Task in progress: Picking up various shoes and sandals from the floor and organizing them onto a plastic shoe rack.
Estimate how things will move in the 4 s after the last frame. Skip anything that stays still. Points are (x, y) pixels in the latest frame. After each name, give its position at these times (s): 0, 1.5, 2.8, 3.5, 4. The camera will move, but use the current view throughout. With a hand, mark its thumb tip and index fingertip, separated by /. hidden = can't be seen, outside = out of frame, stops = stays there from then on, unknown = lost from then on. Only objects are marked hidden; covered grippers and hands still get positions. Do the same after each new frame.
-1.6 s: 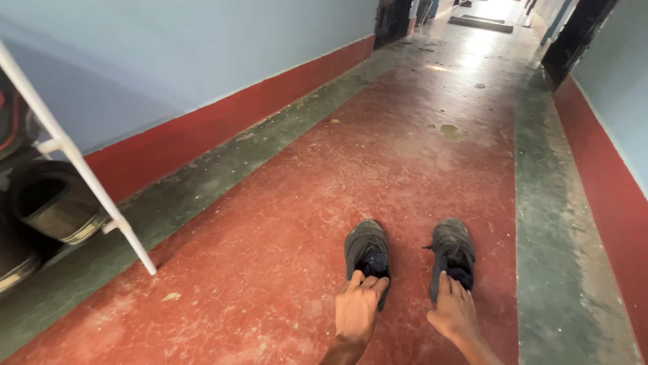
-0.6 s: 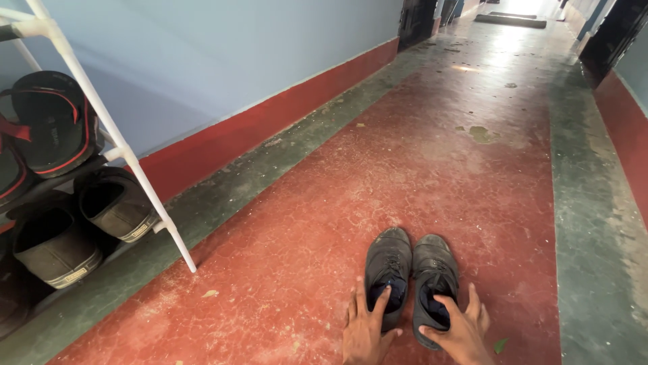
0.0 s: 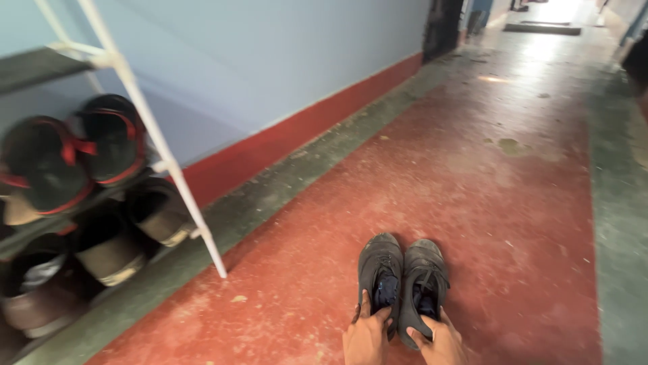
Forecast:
black lace-up sneaker: (381, 279) outside outside outside outside
black lace-up sneaker: (424, 287) outside outside outside outside
left hand: (388, 321)/(390, 306) outside outside outside outside
right hand: (409, 330)/(412, 312) outside outside outside outside

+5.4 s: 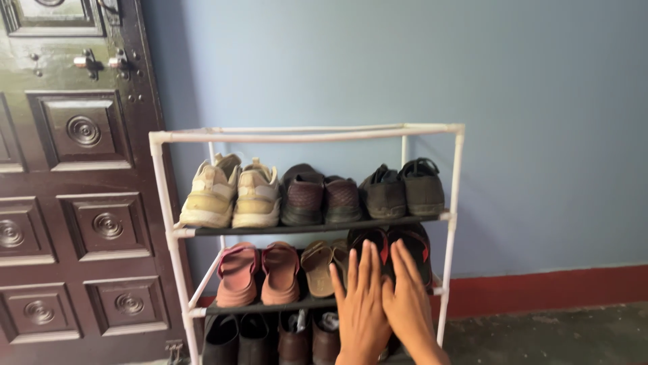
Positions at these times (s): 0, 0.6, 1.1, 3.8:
black flip-flop with red straps: (367, 245) (367, 245) (388, 245) hidden
black flip-flop with red straps: (413, 249) (413, 249) (426, 248) hidden
left hand: (386, 288)/(373, 250) (376, 325)/(358, 282) (407, 263)/(399, 244) outside
right hand: (387, 279)/(397, 246) (411, 300)/(424, 280) (419, 280)/(420, 262) outside

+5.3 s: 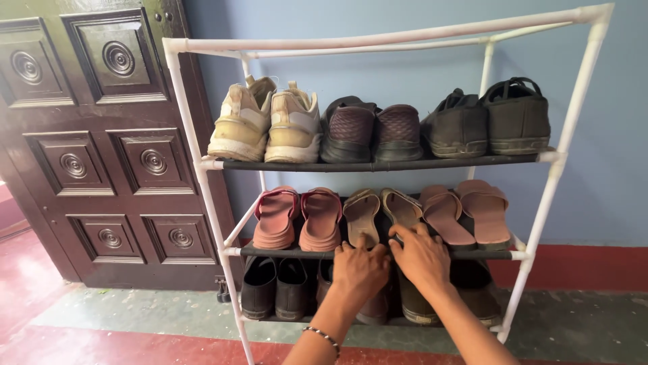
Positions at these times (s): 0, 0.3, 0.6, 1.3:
left hand: (385, 257)/(380, 248) (388, 249)/(379, 240) (380, 245)/(373, 240) (469, 250)/(475, 233)
right hand: (391, 244)/(393, 233) (393, 243)/(389, 231) (389, 241)/(388, 227) (481, 245)/(478, 219)

